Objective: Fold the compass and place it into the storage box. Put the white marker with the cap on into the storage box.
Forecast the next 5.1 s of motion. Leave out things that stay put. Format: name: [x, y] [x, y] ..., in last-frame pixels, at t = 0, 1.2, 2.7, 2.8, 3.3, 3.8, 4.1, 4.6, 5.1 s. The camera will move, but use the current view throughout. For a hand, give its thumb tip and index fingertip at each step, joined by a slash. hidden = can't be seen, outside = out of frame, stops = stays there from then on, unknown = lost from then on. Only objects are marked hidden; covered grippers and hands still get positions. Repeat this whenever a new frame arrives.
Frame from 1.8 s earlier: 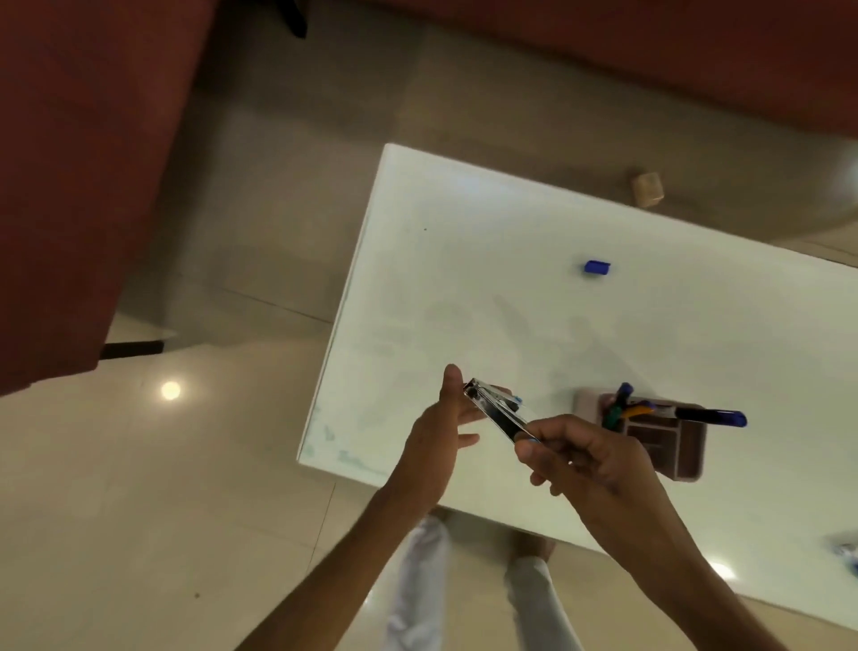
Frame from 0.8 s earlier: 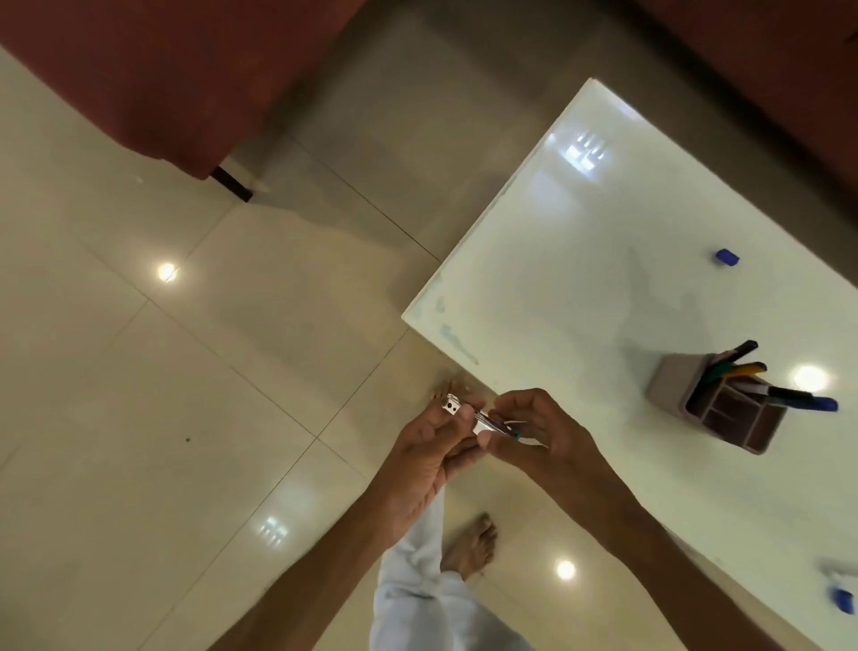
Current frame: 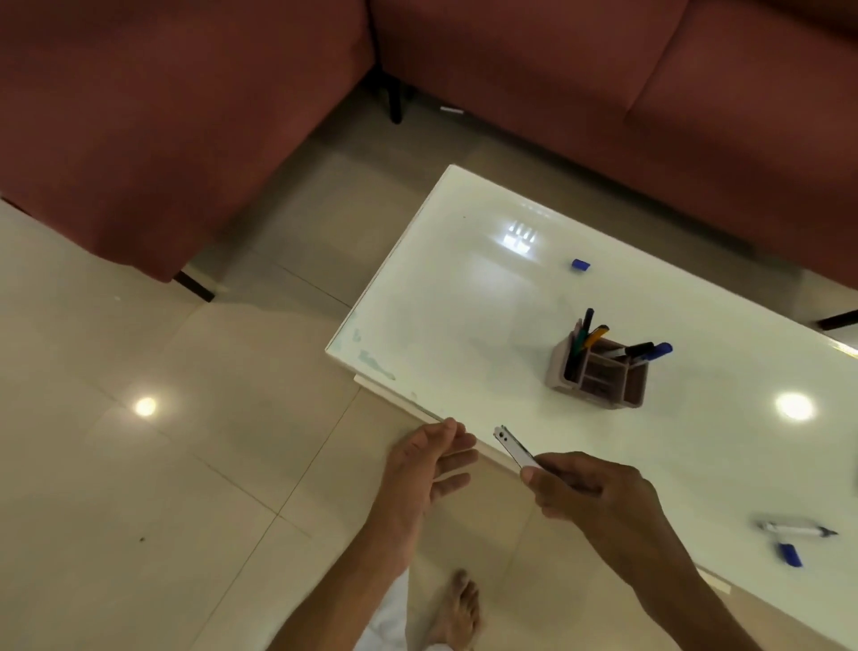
metal drawing compass: [523, 455] [622, 375] [609, 370] stops
white marker with blue tip: [796, 529] [796, 529] [796, 529] [789, 536] [801, 534] outside outside [822, 465] [844, 515]
blue marker cap: [790, 554] [790, 554] [790, 554] [790, 554] [776, 542] [790, 520] [792, 502] [727, 489] [727, 489]
left hand: [451, 426]/[465, 433] [488, 331]/[498, 347] [799, 558]/[788, 561] [809, 565]/[782, 559] [791, 553]/[768, 538] [807, 526]/[780, 518] [811, 517]/[793, 500] [684, 464]/[676, 463] [633, 497]/[605, 459]
right hand: [528, 473]/[531, 469] [606, 366]/[628, 365] [812, 523]/[803, 510] [812, 519]/[801, 509] [817, 558]/[824, 543] outside/[857, 524] outside [817, 456]/[811, 456] [840, 508]/[827, 507]

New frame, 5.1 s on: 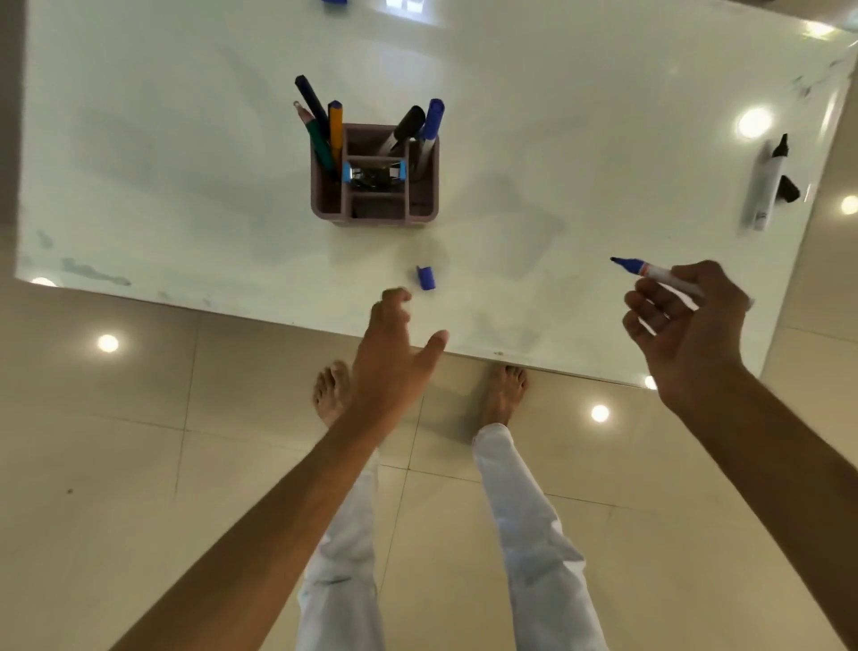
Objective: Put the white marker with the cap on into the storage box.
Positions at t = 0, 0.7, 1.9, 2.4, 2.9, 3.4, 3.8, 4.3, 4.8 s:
white marker with blue tip: [677, 282] [576, 265] [446, 301] [404, 185] [425, 146] stops
blue marker cap: [426, 278] [456, 299] [398, 293] [383, 149] [428, 128] [420, 131] stops
white marker with black tip: [771, 184] [771, 184] [771, 184] [771, 184] [771, 184] [776, 174] [656, 237] [659, 256] [676, 240]
black marker cap: [788, 189] [788, 189] [788, 189] [788, 189] [788, 189] [785, 185] [695, 190] [581, 196] [538, 158]
left hand: [446, 333]/[412, 297] [461, 284]/[470, 286] [403, 260]/[403, 285] [412, 149]/[388, 146] [485, 146]/[481, 110] [647, 157]/[636, 153] [598, 258]/[593, 257] [553, 293]/[520, 237] [548, 188]/[537, 146]
right hand: [673, 275]/[657, 279] [579, 266]/[569, 266] [435, 299]/[431, 293] [635, 193]/[638, 166] [682, 269]/[672, 258] [761, 194]/[794, 177] [666, 264]/[672, 265] [660, 267]/[645, 270] [703, 259]/[688, 250]

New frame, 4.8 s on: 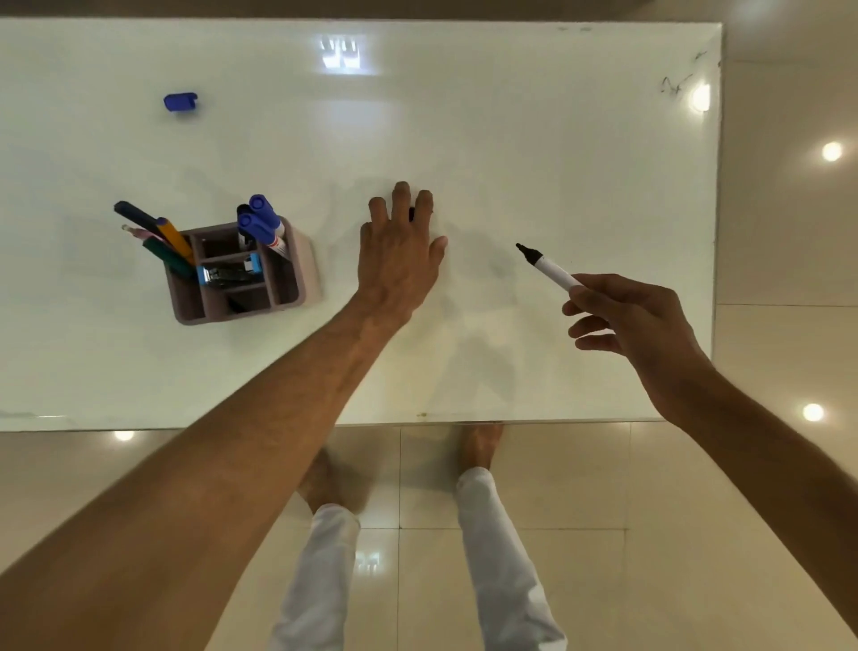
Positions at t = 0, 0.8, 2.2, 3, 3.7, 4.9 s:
white marker with black tip: [556, 274] [369, 280] outside outside [223, 213] [248, 236]
black marker cap: [412, 213] [221, 337] outside outside [227, 164] [263, 219]
left hand: [433, 239]/[411, 201] [267, 293]/[280, 337] outside outside outside outside
right hand: [581, 292]/[566, 285] [413, 280]/[377, 273] outside outside [168, 221]/[197, 223] [132, 106]/[125, 74]

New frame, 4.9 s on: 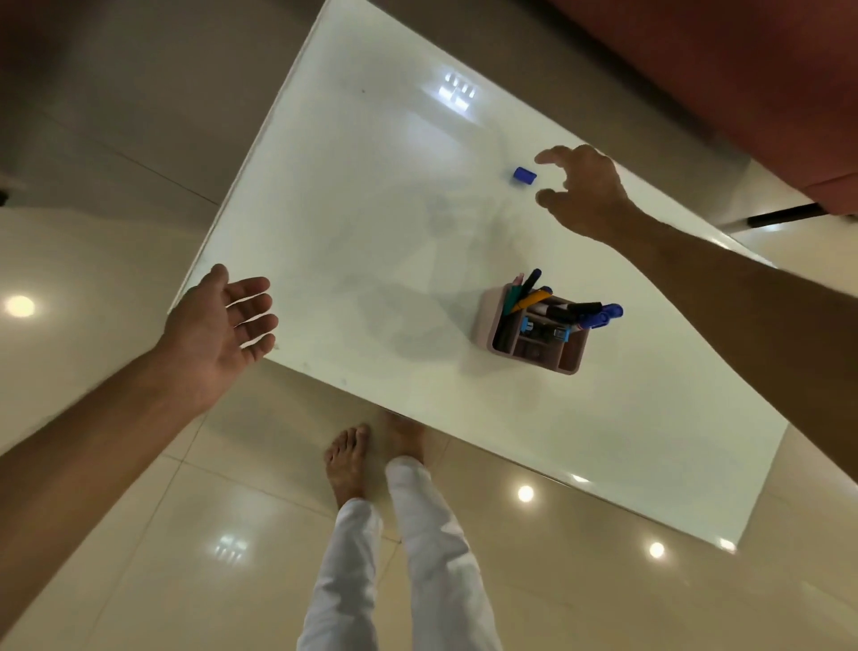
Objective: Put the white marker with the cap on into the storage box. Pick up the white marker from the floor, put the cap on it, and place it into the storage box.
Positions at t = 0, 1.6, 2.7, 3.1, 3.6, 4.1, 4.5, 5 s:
blue marker cap: [524, 174] hidden hidden hidden hidden outside outside outside
left hand: [226, 270]/[273, 286] outside unknown
right hand: [545, 190]/[543, 163] [342, 168]/[335, 164] unknown

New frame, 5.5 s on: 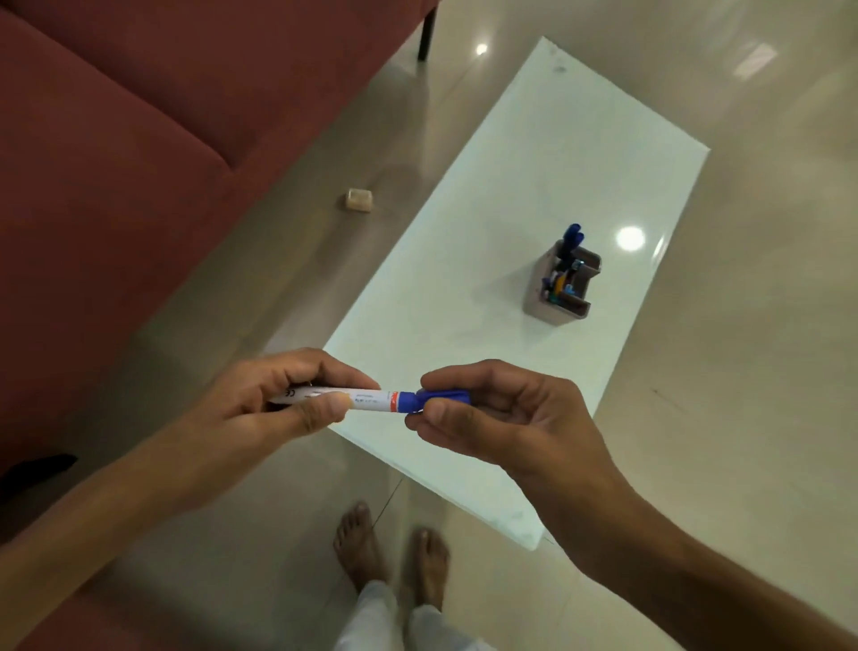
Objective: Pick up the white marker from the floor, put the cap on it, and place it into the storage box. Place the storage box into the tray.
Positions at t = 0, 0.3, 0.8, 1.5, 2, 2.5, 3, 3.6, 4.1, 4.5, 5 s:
white marker with blue tip: [355, 400] [438, 406] [652, 378] [751, 321] [628, 225] [580, 253] stops
blue marker cap: [444, 400] [524, 410] [733, 366] [806, 291] [650, 198] [590, 241] stops
grey perforated plastic tray: hidden hidden hidden hidden hidden hidden [537, 423] [537, 423] [502, 410] [569, 468] [678, 502]
left hand: [343, 399]/[377, 384] [461, 397]/[473, 395] [699, 369]/[691, 363] [778, 324]/[790, 325] [589, 293]/[586, 298] [583, 377]/[591, 373] [682, 474]/[685, 472] [604, 523]/[608, 517] [534, 482]/[524, 479] [576, 506]/[572, 503] [718, 570]/[707, 567]
right hand: [444, 413]/[435, 385] [529, 422]/[524, 398] [746, 375]/[735, 352] [796, 286]/[779, 288] [648, 200]/[647, 202] [621, 231]/[602, 218] [727, 359]/[718, 363] [591, 427]/[565, 415] [531, 412]/[521, 408] [602, 453]/[595, 458] [746, 426]/[728, 447]

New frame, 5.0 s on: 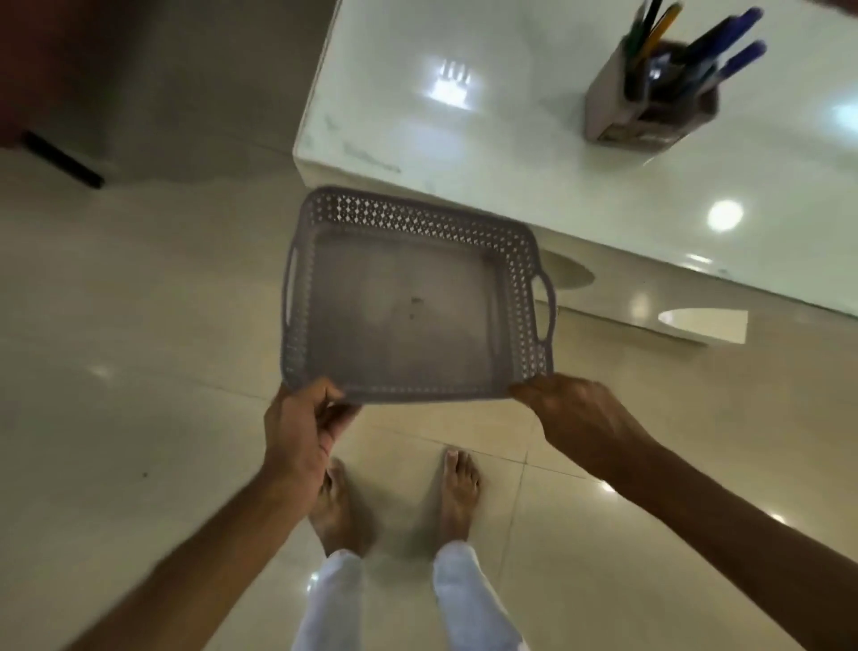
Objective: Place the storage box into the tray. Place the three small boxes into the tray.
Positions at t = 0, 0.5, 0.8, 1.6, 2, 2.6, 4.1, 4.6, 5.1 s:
metal drawing compass: [678, 71] [678, 71] [678, 71] outside [536, 43] [473, 36] hidden hidden hidden
blue marker cap: [720, 40] [720, 40] [720, 40] outside outside outside hidden hidden hidden
white marker with black tip: hidden hidden hidden outside [508, 7] [444, 8] hidden hidden hidden
black marker cap: hidden hidden hidden outside [522, 7] outside hidden hidden hidden
white marker with blue tip: [712, 81] [712, 81] [712, 81] outside [555, 3] [502, 0] hidden hidden hidden
blue marker cap: [743, 59] [743, 59] [743, 59] outside [589, 9] outside hidden hidden hidden
mauve compartment storage box: [652, 98] [652, 98] [652, 98] outside [525, 19] [464, 8] stops
grey perforated plastic tray: [416, 298] [426, 140] [435, 58] [515, 27] [543, 41] stops
left hand: [336, 397]/[335, 378] [305, 211]/[309, 197] [329, 118]/[335, 115] [403, 23]/[390, 32] [417, 10]/[415, 11] [407, 32]/[414, 20] unknown
right hand: [560, 417]/[517, 394] [614, 250]/[611, 229] [673, 113]/[659, 129] outside [556, 49]/[548, 58] [501, 56]/[486, 41] unknown

